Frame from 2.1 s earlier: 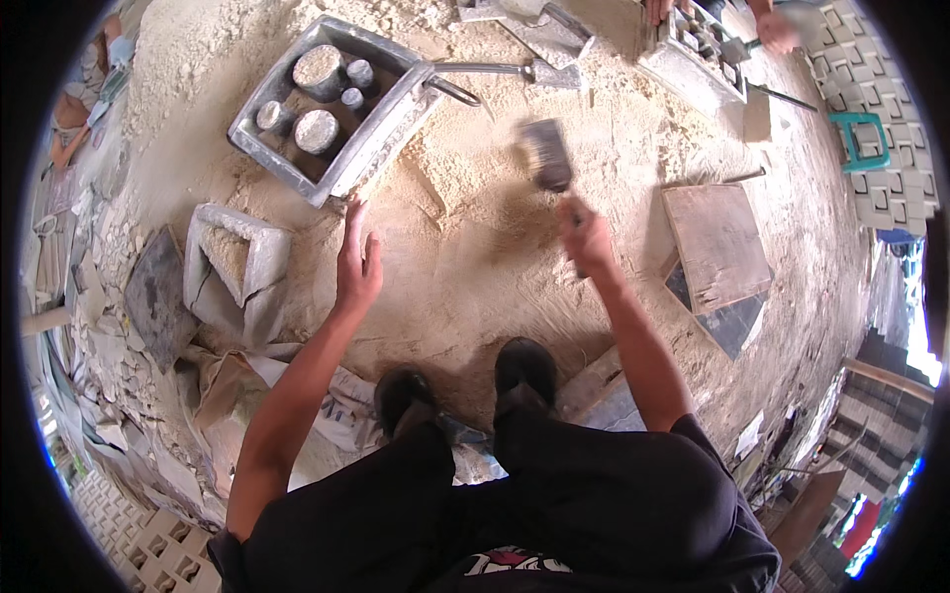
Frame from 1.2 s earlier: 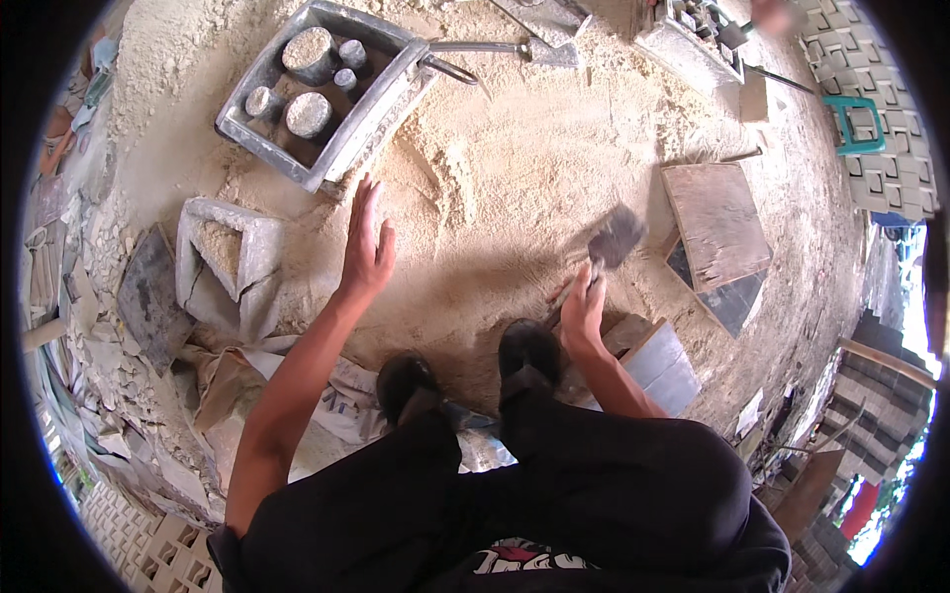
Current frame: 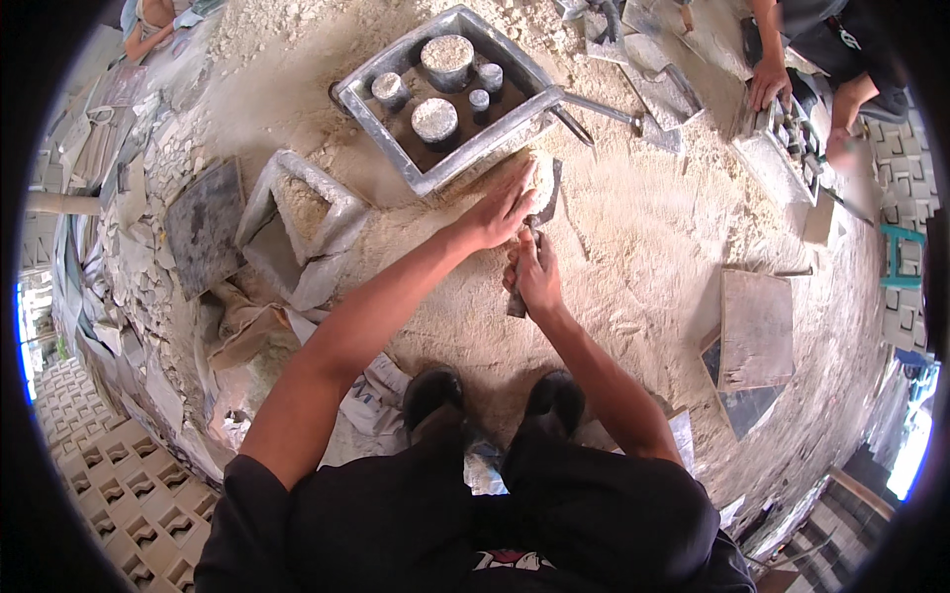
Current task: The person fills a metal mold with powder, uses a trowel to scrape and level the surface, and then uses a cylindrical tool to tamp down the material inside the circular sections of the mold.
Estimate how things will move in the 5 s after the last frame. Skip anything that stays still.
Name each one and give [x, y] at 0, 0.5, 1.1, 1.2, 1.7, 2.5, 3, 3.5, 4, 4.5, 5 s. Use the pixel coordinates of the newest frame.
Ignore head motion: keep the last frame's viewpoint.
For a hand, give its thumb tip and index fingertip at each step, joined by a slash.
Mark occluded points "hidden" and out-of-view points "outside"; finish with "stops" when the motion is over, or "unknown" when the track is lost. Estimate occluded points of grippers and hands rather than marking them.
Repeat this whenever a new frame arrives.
flat-bladed trowel: [537, 219] [588, 157] [493, 43] [476, 61] [584, 127] [585, 185] [585, 200] [633, 255] [527, 277] [564, 226] [544, 94]
left hand: [534, 195]/[531, 160] [441, 111]/[453, 98] [410, 75]/[400, 58] [391, 61]/[386, 49] [497, 155]/[479, 119] [493, 228]/[486, 198] [489, 223]/[478, 191] [495, 237]/[484, 196] [530, 265]/[522, 222] [452, 174]/[467, 141] [447, 89]/[455, 70]
right hand: [526, 233]/[521, 247] [598, 173]/[582, 187] [495, 64]/[508, 78] [480, 78]/[496, 85] [577, 161]/[587, 152] [579, 204]/[587, 210] [593, 229]/[597, 217] [616, 276]/[626, 268] [506, 307]/[516, 302] [566, 253]/[563, 262] [572, 117]/[580, 96]

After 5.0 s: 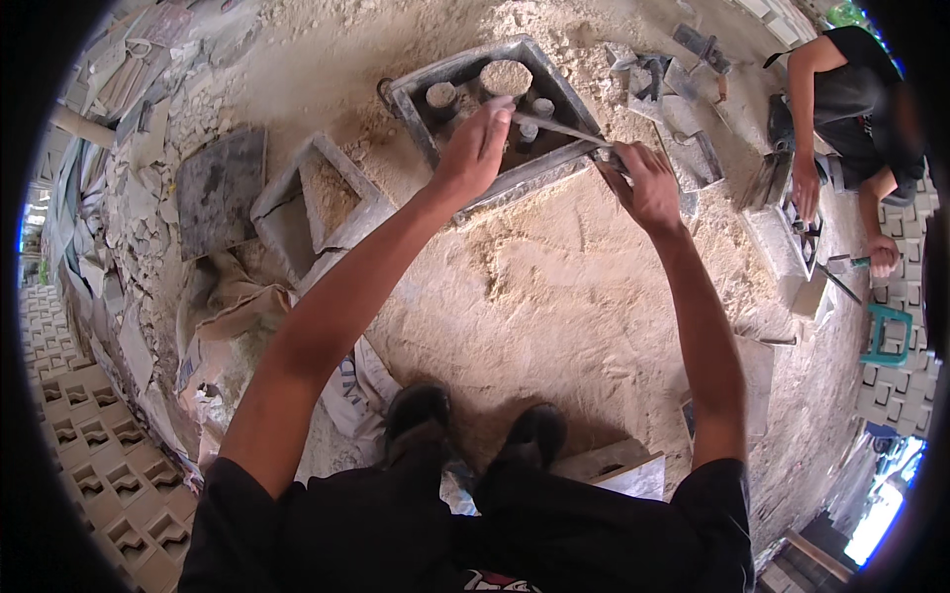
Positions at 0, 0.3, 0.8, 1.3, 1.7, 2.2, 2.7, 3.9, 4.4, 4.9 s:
flat-bladed trowel: [586, 138] [630, 264] [524, 283] [579, 328] [518, 319] [585, 209] [568, 166] [618, 149] [578, 100] [604, 141]
metal tamper with wedge head: [683, 197] [683, 197] [683, 197] [683, 197] [683, 197] [683, 197] [683, 197] [683, 197] [683, 197] [656, 109]
left hand: [503, 114]/[511, 97] [526, 211]/[525, 167] [476, 267]/[483, 230] [513, 316]/[512, 273] [521, 312]/[519, 270] [489, 153]/[489, 106] [452, 91]/[434, 65] [498, 110]/[503, 71] [490, 127]/[499, 83] [490, 118]/[499, 76]
right hand: [607, 165]/[618, 147] [614, 286]/[609, 286] [536, 310]/[542, 293] [566, 366]/[574, 347] [499, 344]/[506, 345] [567, 246]/[567, 247] [551, 210]/[570, 199] [624, 163]/[635, 173] [574, 101]/[581, 96] [612, 175]/[630, 159]

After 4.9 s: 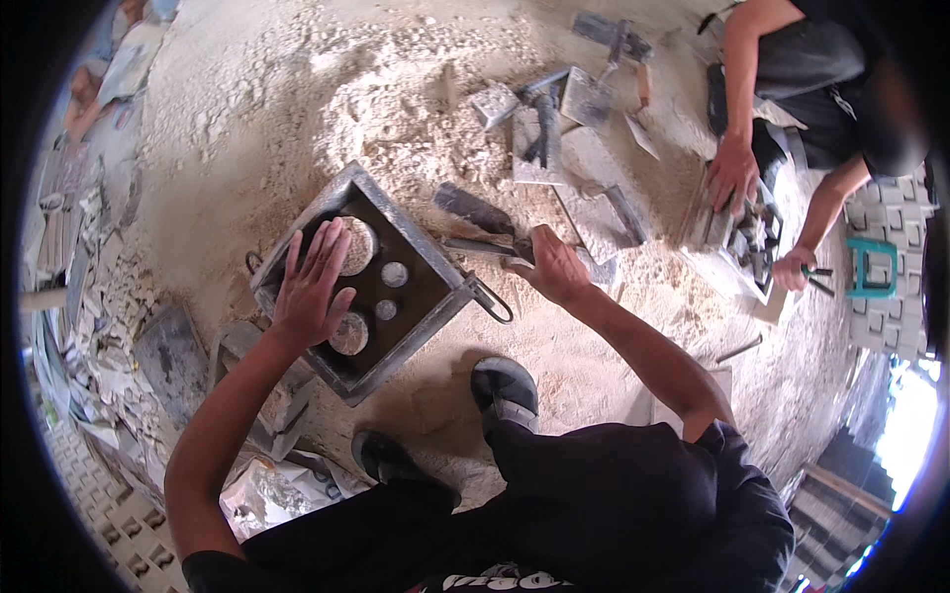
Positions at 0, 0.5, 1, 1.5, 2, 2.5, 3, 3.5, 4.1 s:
flat-bladed trowel: [497, 222] [538, 213] [538, 201] [535, 295] [473, 219] [520, 218] [495, 213] [509, 231] [460, 190]
metal tamper with wedge head: [520, 255] [542, 255] [553, 217] [515, 222] stops
left hand: [350, 289]/[342, 233] [344, 281]/[339, 228] [349, 284]/[342, 230] [353, 298]/[340, 242] [349, 294]/[340, 243] [337, 298]/[330, 247] [301, 279]/[296, 236] [271, 258]/[265, 223] [262, 258]/[269, 225]
right hand: [513, 264]/[531, 235] [553, 257]/[573, 240] [550, 232]/[565, 216] [552, 317]/[569, 316] [483, 234]/[504, 236] [518, 242]/[539, 249] [507, 233]/[519, 214] [524, 247]/[539, 253] [467, 198]/[488, 200]

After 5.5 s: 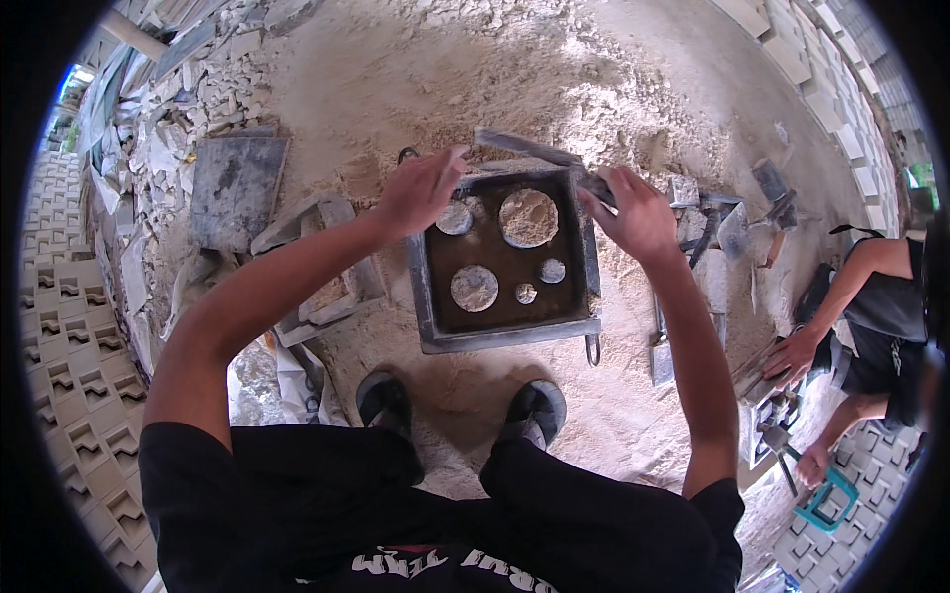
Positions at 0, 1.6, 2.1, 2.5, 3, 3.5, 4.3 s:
flat-bladed trowel: [564, 160] [585, 247] stops
metal tamper with wedge head: [659, 326] [672, 294] [611, 530] [457, 319] [440, 265] [438, 206] [440, 140]
left hand: [462, 168]/[457, 149] [475, 221]/[501, 174] [470, 301]/[483, 245] [498, 269]/[492, 250] [430, 190]/[429, 167] [430, 163]/[442, 163] [402, 160]/[434, 162]
right hand: [589, 191]/[605, 172] [669, 264]/[677, 256] [782, 112]/[734, 194] [549, 106]/[576, 196] [478, 163]/[496, 226] [468, 118]/[490, 192] [417, 144]/[425, 167]

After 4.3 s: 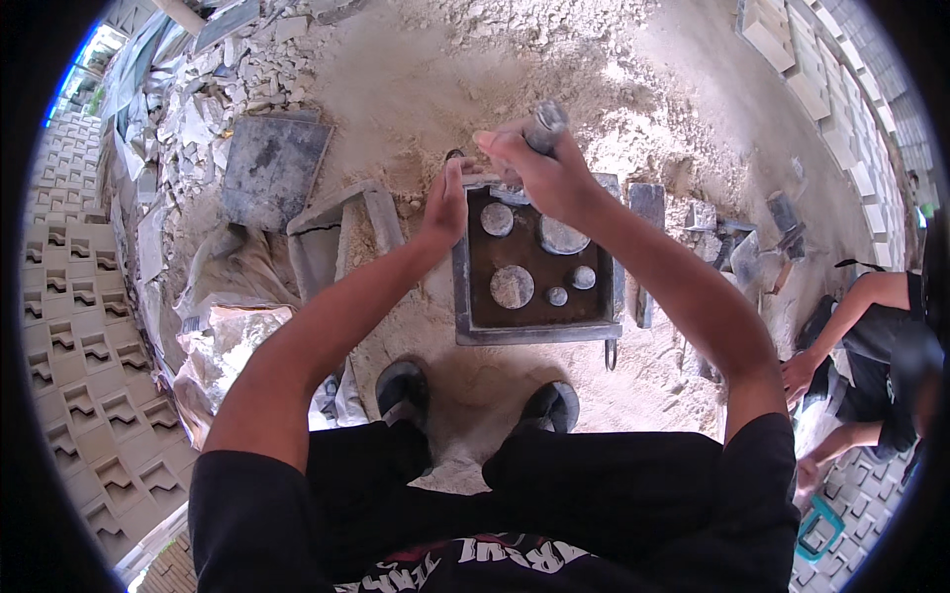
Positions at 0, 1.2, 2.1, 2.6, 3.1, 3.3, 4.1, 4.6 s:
metal tamper with wedge head: [525, 151] [579, 167] [658, 189] [639, 160] [516, 158] [503, 175] [544, 146] [583, 171]
right hand: [487, 149]/[490, 172] [531, 145]/[551, 188] [618, 149]/[626, 192] [610, 120]/[616, 171] [479, 146]/[502, 184] [463, 148]/[490, 189] [495, 120]/[521, 171] [548, 139]/[565, 187]

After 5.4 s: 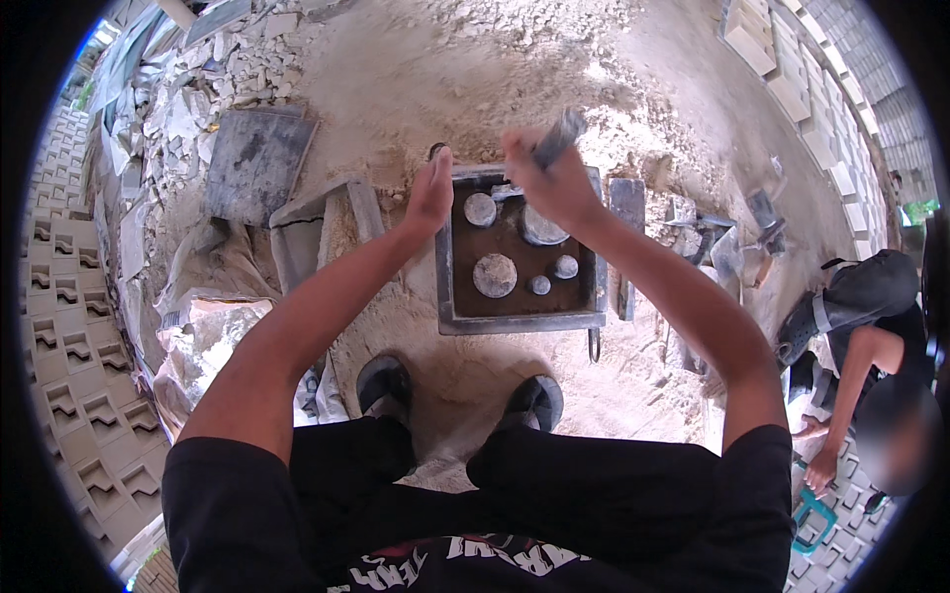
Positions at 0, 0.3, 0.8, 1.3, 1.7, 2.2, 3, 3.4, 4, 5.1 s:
metal tamper with wedge head: [537, 159] [552, 145] [589, 167] [625, 177] [647, 188] [645, 240] [663, 185] [644, 203] [658, 293] [626, 313]
left hand: [443, 149]/[459, 170] [441, 151]/[454, 172] [449, 150]/[459, 169] [447, 153]/[454, 169] [461, 159]/[452, 162] [413, 16]/[406, 15] [318, 41]/[312, 45] [482, 111]/[475, 111] [472, 310]/[505, 257] [471, 297]/[507, 254]
right hand: [510, 118]/[523, 162] [553, 83]/[550, 139] [566, 123]/[580, 171] [608, 123]/[611, 181] [646, 131]/[632, 179] [621, 173]/[622, 228] [660, 124]/[649, 182] [644, 127]/[644, 183] [642, 232]/[638, 286] [610, 283]/[629, 324]

